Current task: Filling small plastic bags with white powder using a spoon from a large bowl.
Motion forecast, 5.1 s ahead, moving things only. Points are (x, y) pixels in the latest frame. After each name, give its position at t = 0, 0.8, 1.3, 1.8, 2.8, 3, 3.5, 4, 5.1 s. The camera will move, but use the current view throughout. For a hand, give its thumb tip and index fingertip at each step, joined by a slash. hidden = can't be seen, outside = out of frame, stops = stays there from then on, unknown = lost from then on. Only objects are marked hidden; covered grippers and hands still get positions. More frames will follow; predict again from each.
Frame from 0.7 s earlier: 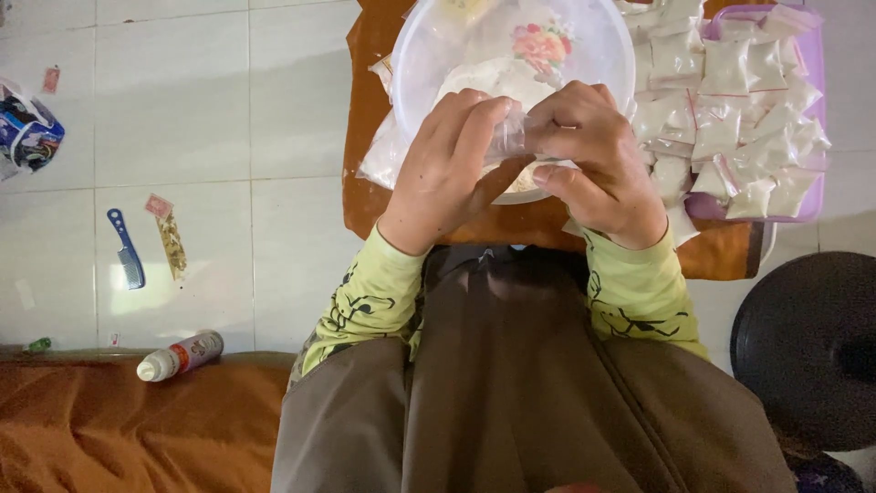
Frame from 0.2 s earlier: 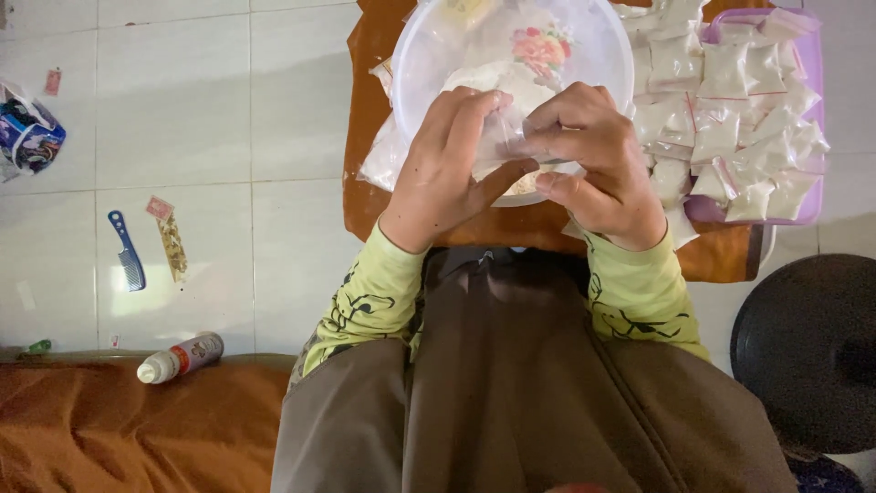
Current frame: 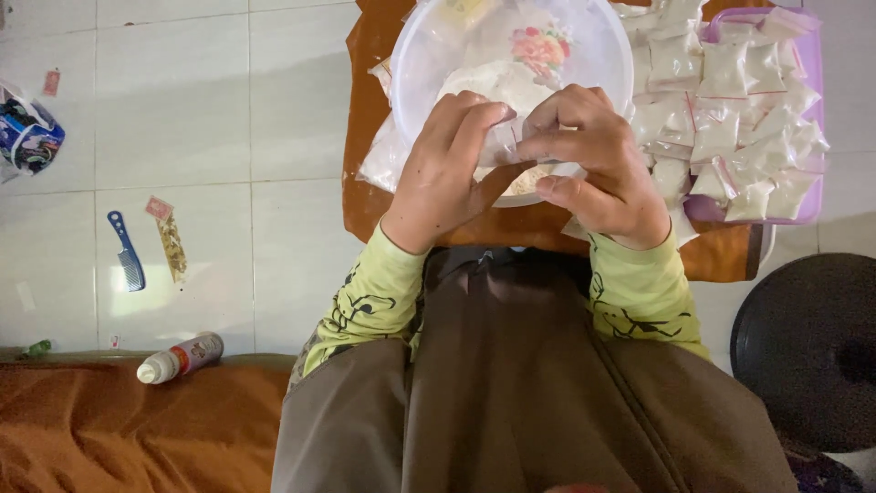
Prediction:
small clear zip bag: (501, 140) (429, 140) (425, 139) (435, 138) (451, 131) (464, 128) (473, 127) (477, 127) (491, 124)
long metal spoon: hidden (535, 167) (503, 148) (528, 74) (530, 94) (598, 67) (682, 60) (687, 55) (658, 69)
left hand: (524, 158)/(508, 112) (469, 140)/(442, 109) (466, 148)/(447, 111) (479, 142)/(452, 115) (494, 142)/(462, 104) (507, 135)/(479, 109) (515, 132)/(484, 108) (516, 135)/(484, 106) (520, 141)/(484, 98)
right hand: (539, 196)/(512, 166) (573, 132)/(581, 143) (518, 124)/(523, 135) (535, 62)/(530, 56) (537, 60)/(532, 70) (653, 17)/(632, 26) (773, 23)/(743, 20) (778, 22)/outside (786, 30)/(756, 28)

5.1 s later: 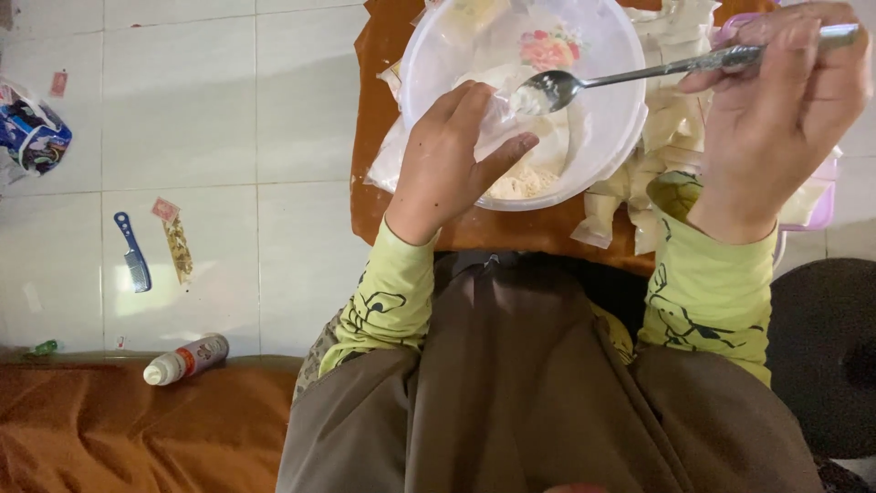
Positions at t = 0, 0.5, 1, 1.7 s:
small clear zip bag: (501, 123) (490, 125) (480, 141) (474, 141)
long metal spoon: (671, 68) (582, 144) (559, 90) (607, 86)
left hand: (530, 141)/(494, 98) (528, 131)/(496, 103) (534, 173)/(492, 117) (521, 159)/(491, 124)
right hand: (802, 29)/(771, 27) (652, 148)/(640, 178) (566, 78)/(564, 77) (644, 56)/(639, 47)

